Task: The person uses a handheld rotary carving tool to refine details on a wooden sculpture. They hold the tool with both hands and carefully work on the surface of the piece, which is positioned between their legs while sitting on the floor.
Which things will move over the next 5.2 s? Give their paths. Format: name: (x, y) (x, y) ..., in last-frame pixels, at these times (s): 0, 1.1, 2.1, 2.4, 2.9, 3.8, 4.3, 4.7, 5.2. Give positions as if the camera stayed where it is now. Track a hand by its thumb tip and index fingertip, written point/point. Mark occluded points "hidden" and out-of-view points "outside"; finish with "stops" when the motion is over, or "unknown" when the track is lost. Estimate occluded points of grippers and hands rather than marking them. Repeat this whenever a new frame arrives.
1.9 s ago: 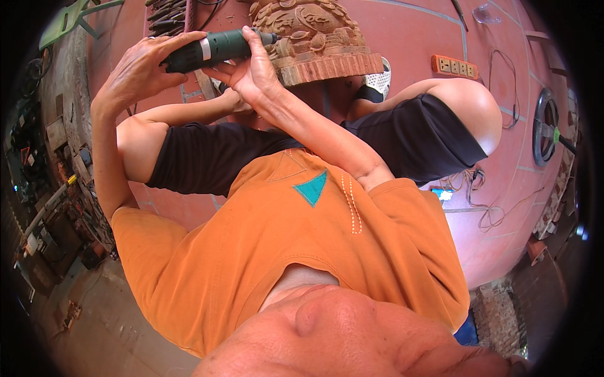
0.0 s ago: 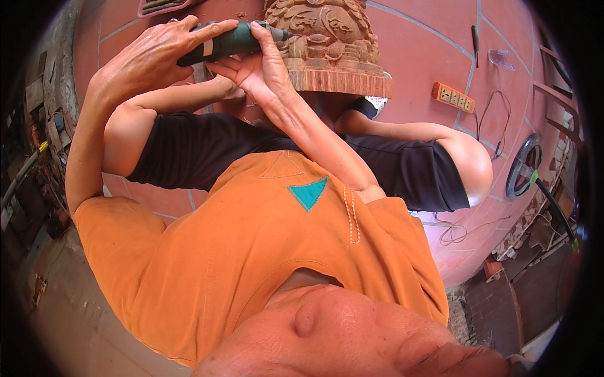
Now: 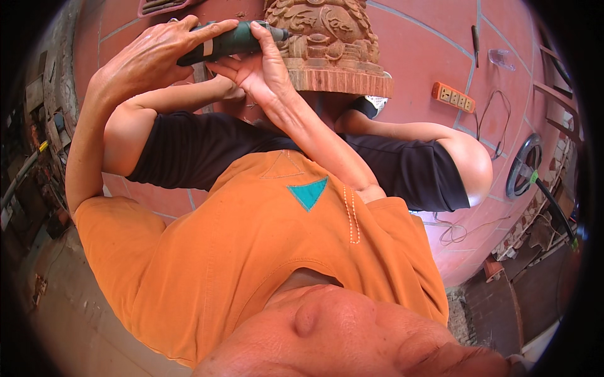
green rotary carving tool: (233, 41) (232, 42) (231, 50) (233, 54) (229, 52) (230, 40) (229, 44) (228, 48) (226, 51)
left hand: (182, 64)/(233, 20) (183, 68)/(232, 23) (184, 72)/(232, 30) (185, 73)/(235, 33) (180, 71)/(230, 29) (181, 65)/(229, 21) (181, 66)/(230, 23) (181, 71)/(230, 27) (182, 75)/(228, 31)
right hand: (257, 24)/(236, 26) (257, 25)/(235, 28) (256, 34)/(233, 37) (258, 37)/(234, 40) (254, 35)/(230, 37) (253, 24)/(231, 26) (252, 26)/(231, 28) (250, 31)/(229, 34) (250, 35)/(227, 37)

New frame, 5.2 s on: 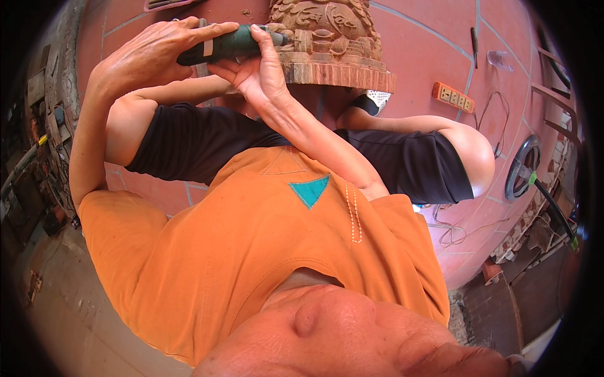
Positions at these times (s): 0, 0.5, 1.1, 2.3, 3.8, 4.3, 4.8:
green rotary carving tool: (232, 43) (233, 48) (229, 50) (234, 40) (218, 45) stops
left hand: (186, 67)/(235, 23) (185, 67)/(236, 27) (179, 68)/(233, 26) (190, 63)/(235, 19) (179, 68)/(222, 23) stops
right hand: (257, 28)/(233, 32) (259, 32)/(234, 36) (254, 32)/(229, 36) (257, 21)/(234, 27) (244, 26)/(220, 33) (242, 23)/(216, 30) (241, 22)/(215, 31)

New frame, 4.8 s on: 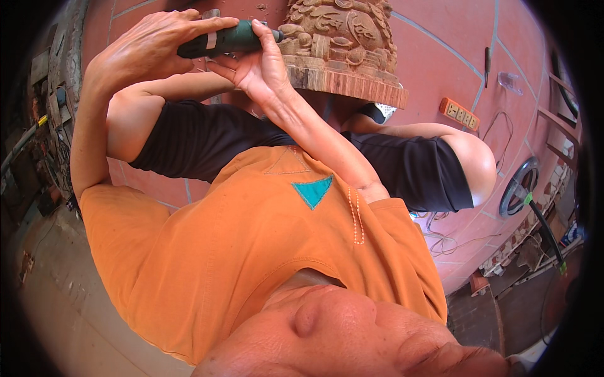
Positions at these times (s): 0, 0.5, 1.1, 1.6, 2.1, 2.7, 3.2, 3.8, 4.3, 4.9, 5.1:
green rotary carving tool: (231, 39) (235, 36) (233, 35) (229, 36) (235, 31) (235, 33) (237, 32) (241, 28) (234, 36) (240, 28) (243, 27)
left hand: (188, 61)/(239, 18) (185, 57)/(240, 14) (184, 53)/(239, 13) (183, 56)/(233, 14) (185, 52)/(243, 9) (187, 53)/(239, 14) (189, 52)/(242, 10) (186, 47)/(235, 6) (188, 53)/(235, 11) (186, 51)/(237, 5) (192, 50)/(241, 5)
right hand: (260, 21)/(231, 27) (263, 19)/(233, 25) (261, 19)/(231, 23) (259, 19)/(228, 22) (264, 16)/(235, 20) (262, 19)/(235, 23) (266, 16)/(240, 19) (270, 15)/(244, 17) (260, 21)/(236, 24) (264, 14)/(243, 16) (266, 11)/(247, 15)

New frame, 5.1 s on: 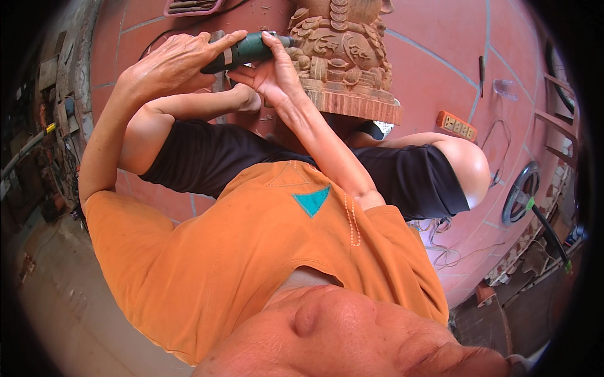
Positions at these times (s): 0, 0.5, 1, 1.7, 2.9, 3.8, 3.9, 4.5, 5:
green rotary carving tool: (246, 50) (249, 49) (248, 51) (245, 56) (242, 47) (242, 31) (240, 28) (251, 17) (255, 13)
left hand: (198, 72)/(244, 29) (209, 72)/(248, 31) (202, 74)/(249, 32) (202, 75)/(244, 38) (197, 72)/(235, 28) (205, 53)/(247, 12) (203, 48)/(246, 9) (215, 31)/outside (220, 27)/outside
right hand: (267, 35)/(249, 38) (271, 34)/(250, 37) (271, 37)/(249, 38) (266, 41)/(243, 44) (264, 34)/(241, 38) (259, 19)/(239, 23) (258, 16)/(239, 20) (269, 5)/(250, 13) (272, 5)/(255, 11)

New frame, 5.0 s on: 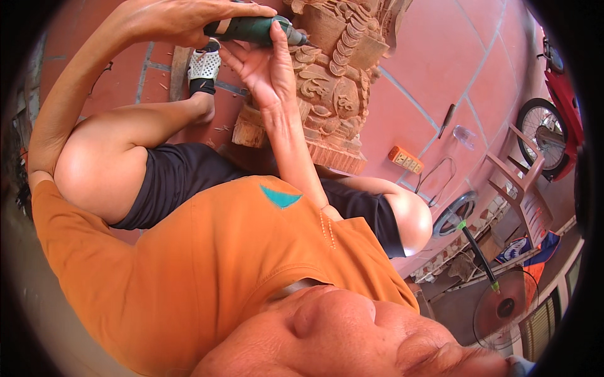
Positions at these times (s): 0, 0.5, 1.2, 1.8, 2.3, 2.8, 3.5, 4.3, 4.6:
green rotary carving tool: (253, 28) (253, 27) (250, 30) (246, 28) (241, 30) (239, 32) (228, 36) stops
left hand: (207, 38)/(270, 10) (207, 35)/(276, 3) (201, 38)/(269, 6) (198, 35)/(262, 5) (192, 41)/(255, 7) (193, 46)/(249, 11) (184, 52)/(237, 16) (179, 54)/(230, 16) (182, 57)/(232, 17)
right hand: (278, 24)/(251, 20) (275, 25)/(248, 21) (272, 28)/(247, 23) (265, 27)/(244, 22) (263, 25)/(239, 21) (260, 26)/(238, 22) (247, 29)/(226, 28) stops

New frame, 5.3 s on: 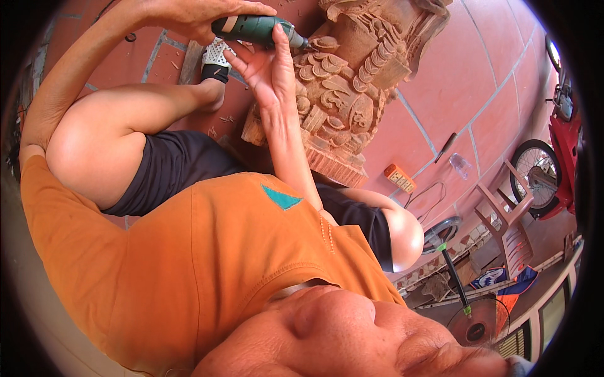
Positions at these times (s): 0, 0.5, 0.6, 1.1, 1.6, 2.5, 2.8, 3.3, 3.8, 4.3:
green rotary carving tool: (258, 30) (259, 30) (258, 30) (259, 30) (262, 39) (266, 42) (255, 38) stops
left hand: (213, 42)/(269, 12) (214, 41)/(272, 11) (213, 41)/(272, 10) (213, 46)/(274, 14) (212, 57)/(258, 25) (213, 63)/(276, 23) (201, 53)/(265, 18) (200, 41)/(265, 16) (200, 41)/(263, 14) (207, 39)/(270, 13)

